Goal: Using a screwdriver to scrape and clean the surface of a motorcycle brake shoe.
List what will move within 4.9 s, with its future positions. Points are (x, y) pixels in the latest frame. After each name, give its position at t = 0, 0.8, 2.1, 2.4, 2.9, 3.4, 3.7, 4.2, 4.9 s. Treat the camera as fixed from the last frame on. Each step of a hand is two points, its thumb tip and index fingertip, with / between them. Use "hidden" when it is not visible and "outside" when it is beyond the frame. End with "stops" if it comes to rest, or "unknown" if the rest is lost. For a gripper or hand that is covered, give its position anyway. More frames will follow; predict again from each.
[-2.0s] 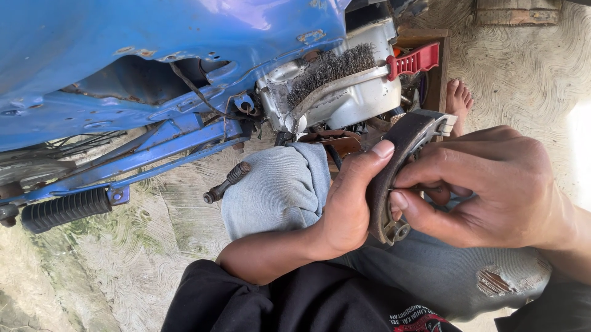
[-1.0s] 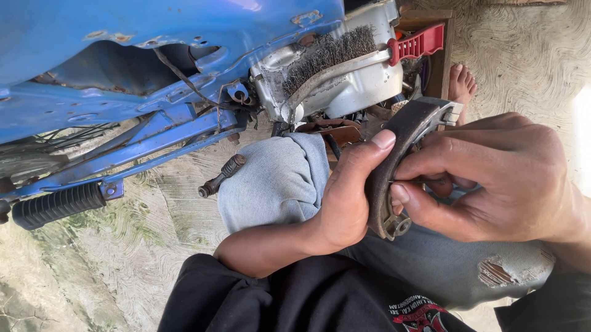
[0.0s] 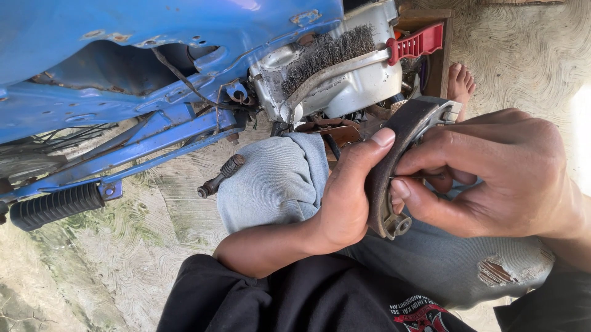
left hand: (376, 137)/(395, 169) (377, 139)/(405, 159) (374, 137)/(393, 165) (375, 138)/(394, 170) (376, 138)/(396, 169) (376, 138)/(397, 169) (375, 137)/(398, 167) (374, 138)/(400, 166) (376, 137)/(400, 171)
right hand: (400, 178)/(412, 171) (402, 187)/(408, 184) (399, 173)/(410, 171) (399, 175)/(410, 172) (397, 179)/(409, 177) stops

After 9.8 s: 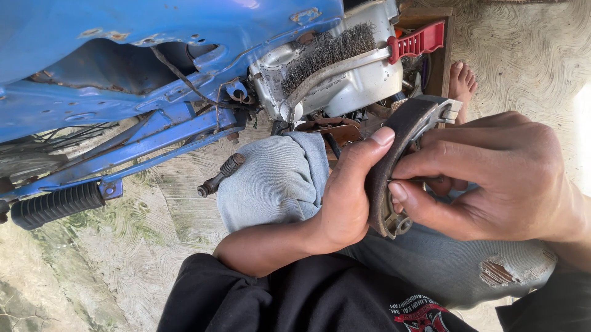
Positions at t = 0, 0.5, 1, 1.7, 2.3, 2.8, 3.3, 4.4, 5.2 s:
right hand: (398, 181)/(410, 178) (399, 176)/(410, 172) (399, 176)/(409, 172) (398, 176)/(408, 173) (398, 175)/(409, 170) stops

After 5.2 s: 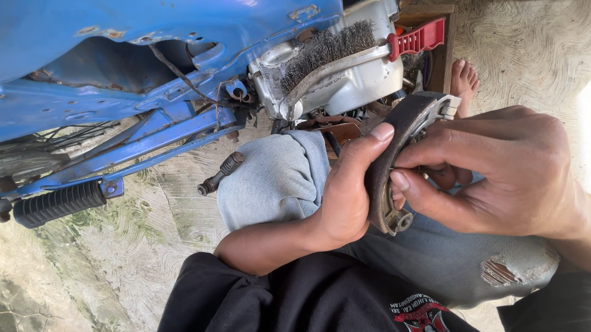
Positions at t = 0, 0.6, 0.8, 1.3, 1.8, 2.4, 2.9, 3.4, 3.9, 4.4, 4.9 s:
curved motorcycle brake shoe: (387, 155) (388, 155) (387, 151) (373, 141) (375, 141) (372, 140) (371, 142) (380, 146) stops
small thin metal scraping tool: (396, 168) (397, 165) hidden hidden hidden hidden hidden hidden (399, 173) (382, 181) (385, 169)
left hand: (376, 133)/(394, 163) (374, 133)/(395, 156) (372, 128)/(404, 157) (360, 117)/(384, 162) (364, 118)/(382, 169) (359, 116)/(397, 151) (359, 119)/(390, 159) (368, 122)/(385, 175) (369, 123)/(404, 149) (371, 123)/(405, 156) (369, 122)/(401, 150)
right hand: (401, 168)/(412, 166) (401, 169)/(412, 167) (408, 179)/(419, 169) (369, 315)/(385, 307) (366, 263)/(380, 258) (365, 275)/(380, 269) (368, 293)/(385, 287) (408, 214)/(407, 200) (400, 190)/(410, 159) (395, 187)/(404, 172) (397, 178)/(407, 160)

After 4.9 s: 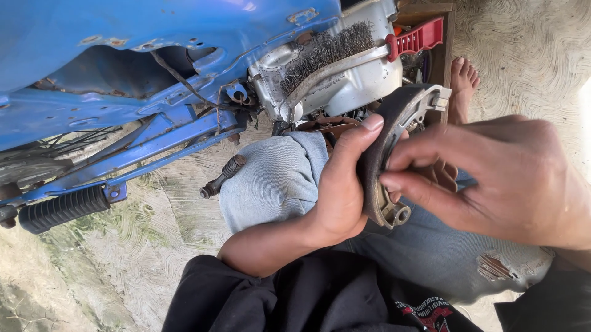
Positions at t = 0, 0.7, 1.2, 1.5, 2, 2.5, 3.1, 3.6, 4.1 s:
small thin metal scraping tool: (384, 171) (385, 161) (383, 162) (382, 164) (384, 155) (380, 159) (380, 154) (381, 162) (381, 156)
left hand: (368, 124)/(400, 152) (365, 123)/(388, 154) (364, 124)/(388, 154) (364, 123)/(387, 158) (363, 123)/(386, 154) stops
right hand: (396, 179)/(406, 161) (393, 167)/(405, 151) (393, 167)/(403, 150) (392, 170)/(403, 152) (390, 162)/(403, 147) (386, 168)/(399, 150) (385, 161)/(398, 147) (386, 168)/(399, 152) (386, 167)/(399, 149)

